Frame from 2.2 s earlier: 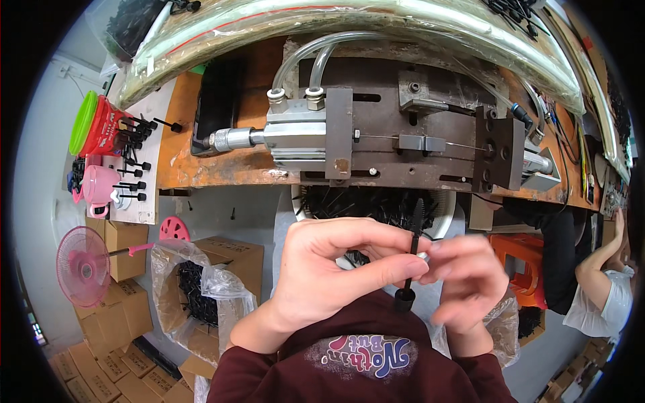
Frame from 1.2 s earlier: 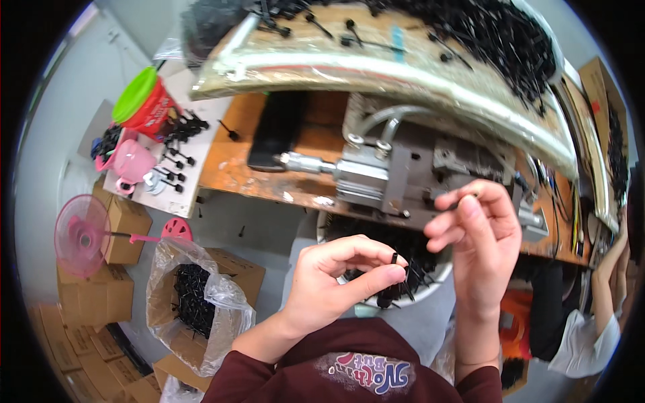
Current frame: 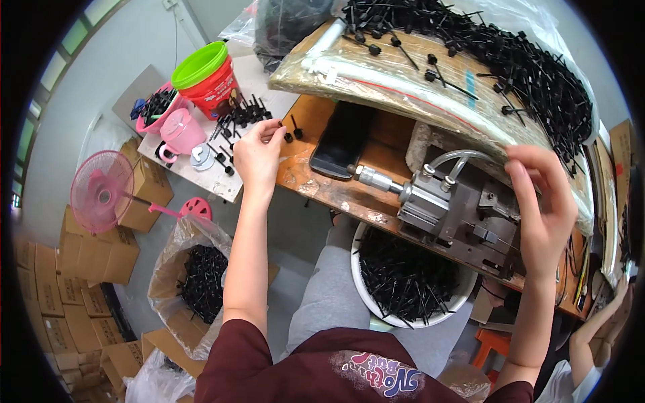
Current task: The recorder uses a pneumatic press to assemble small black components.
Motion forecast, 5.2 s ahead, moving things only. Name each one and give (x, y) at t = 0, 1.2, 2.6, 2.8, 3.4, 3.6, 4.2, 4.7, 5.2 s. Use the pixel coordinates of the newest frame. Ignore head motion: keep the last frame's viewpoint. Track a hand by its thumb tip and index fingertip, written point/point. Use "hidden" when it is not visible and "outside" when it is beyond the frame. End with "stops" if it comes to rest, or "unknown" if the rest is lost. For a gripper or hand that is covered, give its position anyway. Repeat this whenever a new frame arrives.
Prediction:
black mascara wand: hidden (486, 282) (481, 244) hidden hidden hidden hidden hidden hidden
black mascara wand: hidden (460, 317) (498, 303) (497, 307) (502, 308) (500, 310) (497, 313) (494, 312) (492, 312)
left hand: (283, 128)/(276, 121) (463, 304)/(485, 278) (464, 304)/(491, 281) (459, 336)/(477, 326) (457, 342)/(477, 334) (455, 344)/(474, 333) (448, 346)/(467, 335) stops
right hand: (515, 165)/(514, 155) (485, 290)/(494, 282) (531, 286)/(516, 285) (528, 283)/(511, 282) (531, 287)/(511, 288) (531, 289)/(511, 290) (524, 293)/(509, 291) (516, 295)/(503, 292) (512, 296)/(500, 292)

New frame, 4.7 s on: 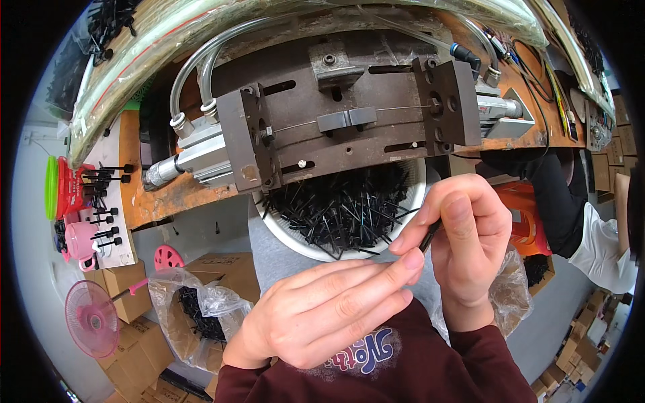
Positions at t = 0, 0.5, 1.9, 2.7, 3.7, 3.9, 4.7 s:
black mascara wand: (427, 240) (424, 241) (351, 114) hidden hidden hidden hidden
left hand: (382, 308)/(398, 286) (380, 304)/(394, 287) (359, 189)/(359, 161) (374, 233)/(377, 209) (345, 248)/(340, 220) (338, 255)/(336, 232) (109, 14)/(106, 14)
right hand: (452, 200)/(424, 204) (446, 203)/(418, 206) (410, 229)/(396, 219) unknown

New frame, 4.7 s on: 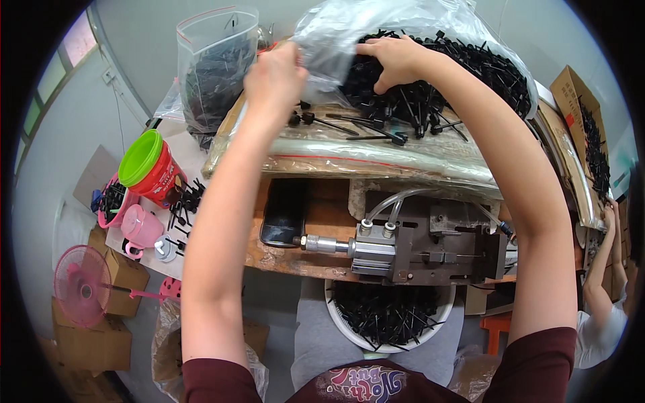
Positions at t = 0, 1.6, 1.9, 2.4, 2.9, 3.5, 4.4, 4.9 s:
large clear plastic bag of wands: (408, 50) (429, 95) stops
black mascara wand: hidden hidden (472, 238) (440, 262) (440, 250) (440, 249) hidden hidden
black mascara wand: hidden hidden (496, 204) (494, 284) (501, 275) (461, 287) (443, 252) hidden
left hand: (299, 68)/(294, 62) (427, 329)/(437, 311) (437, 291)/(446, 267) (434, 305)/(441, 290) (434, 295)/(439, 282) (432, 296)/(438, 283) (427, 352)/(431, 333) (419, 356)/(420, 341)
right hand: (384, 90)/(363, 55) (458, 131)/(466, 132) (486, 212)/(468, 217) (486, 292)/(481, 272) (491, 317)/(503, 293) (454, 320)/(460, 307) (440, 298)/(444, 286) (421, 104)/(405, 64)

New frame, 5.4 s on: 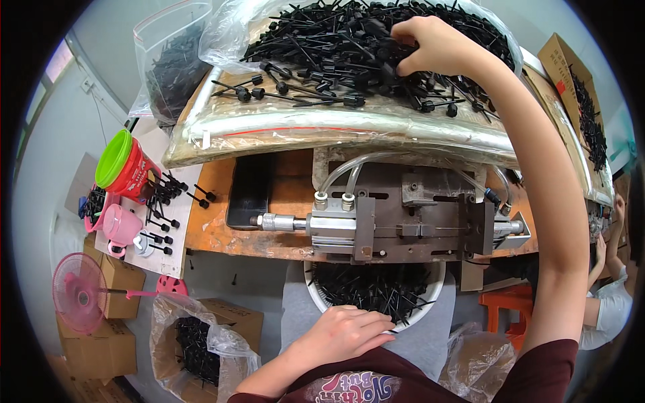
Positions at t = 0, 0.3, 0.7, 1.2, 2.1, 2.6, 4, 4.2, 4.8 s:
black mascara wand: hidden hidden hidden hidden (444, 235) (416, 230) hidden hidden hidden
black mascara wand: hidden hidden hidden hidden (435, 246) (473, 265) (417, 224) (419, 224) hidden
black mascara wand: hidden hidden hidden hidden (452, 300) (481, 295) (489, 258) (480, 273) (419, 231)
left hand: (391, 339)/(387, 327) (396, 341)/(391, 326) (397, 344)/(406, 312) (414, 321)/(424, 296) (440, 285)/(447, 257) (412, 280)/(417, 264) (413, 277)/(419, 260) (411, 277)/(417, 260) (389, 336)/(393, 323)
right hand: (404, 67)/(405, 46) (410, 62)/(420, 51) (446, 37)/(446, 33) (497, 40)/(491, 28) (447, 278)/(452, 256) (470, 277)/(482, 271) (482, 296)/(500, 256) (461, 296)/(484, 265) (427, 277)/(425, 263)

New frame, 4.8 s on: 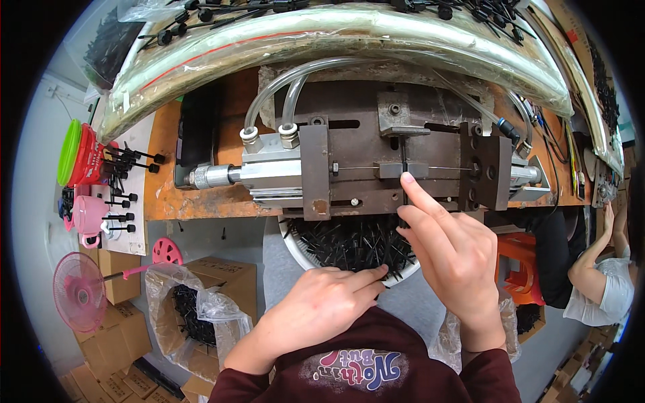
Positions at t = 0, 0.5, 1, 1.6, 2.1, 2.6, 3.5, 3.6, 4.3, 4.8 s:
black mascara wand: (405, 171) (404, 186) hidden hidden hidden hidden hidden hidden hidden hidden
left hand: (374, 304)/(378, 288) (381, 293)/(389, 269) (383, 300)/(397, 271) (384, 304)/(393, 275) (385, 306)/(393, 275) (385, 305)/(396, 273) (381, 301)/(398, 265) (380, 301)/(398, 264) (376, 298)/(395, 265) (379, 304)/(399, 267)
right hand: (420, 234)/(416, 216) (423, 154)/(437, 119) outside outside outside outside outside outside outside outside

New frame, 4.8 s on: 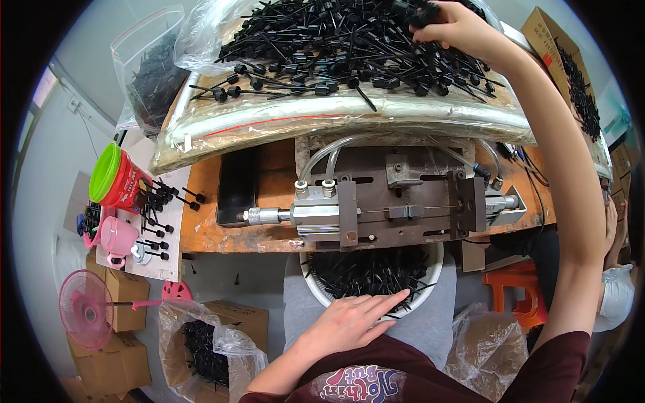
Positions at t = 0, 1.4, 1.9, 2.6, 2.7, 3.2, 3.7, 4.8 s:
bunch of black mascara wands: (418, 15) (494, 222) (497, 249) (454, 275) (471, 275) (480, 271) (457, 280) (487, 269)
black mascara wand: hidden (407, 216) (406, 206) (406, 231) hidden hidden hidden hidden
black mascara wand: hidden hidden hidden (439, 238) (416, 229) (405, 206) (406, 221) hidden
left hand: (392, 324)/(407, 290) (402, 268)/(409, 252) (403, 258)/(408, 243) (425, 290)/(438, 266) (418, 283)/(429, 257) (406, 258)/(411, 239) (439, 320)/(448, 268) (397, 258)/(408, 244)
right hand: (417, 35)/(423, 35) (485, 223)/(480, 214) (469, 250)/(486, 237) (441, 270)/(443, 251) (445, 261)/(453, 246) (464, 268)/(462, 246) (441, 269)/(441, 247) (460, 263)/(463, 233)

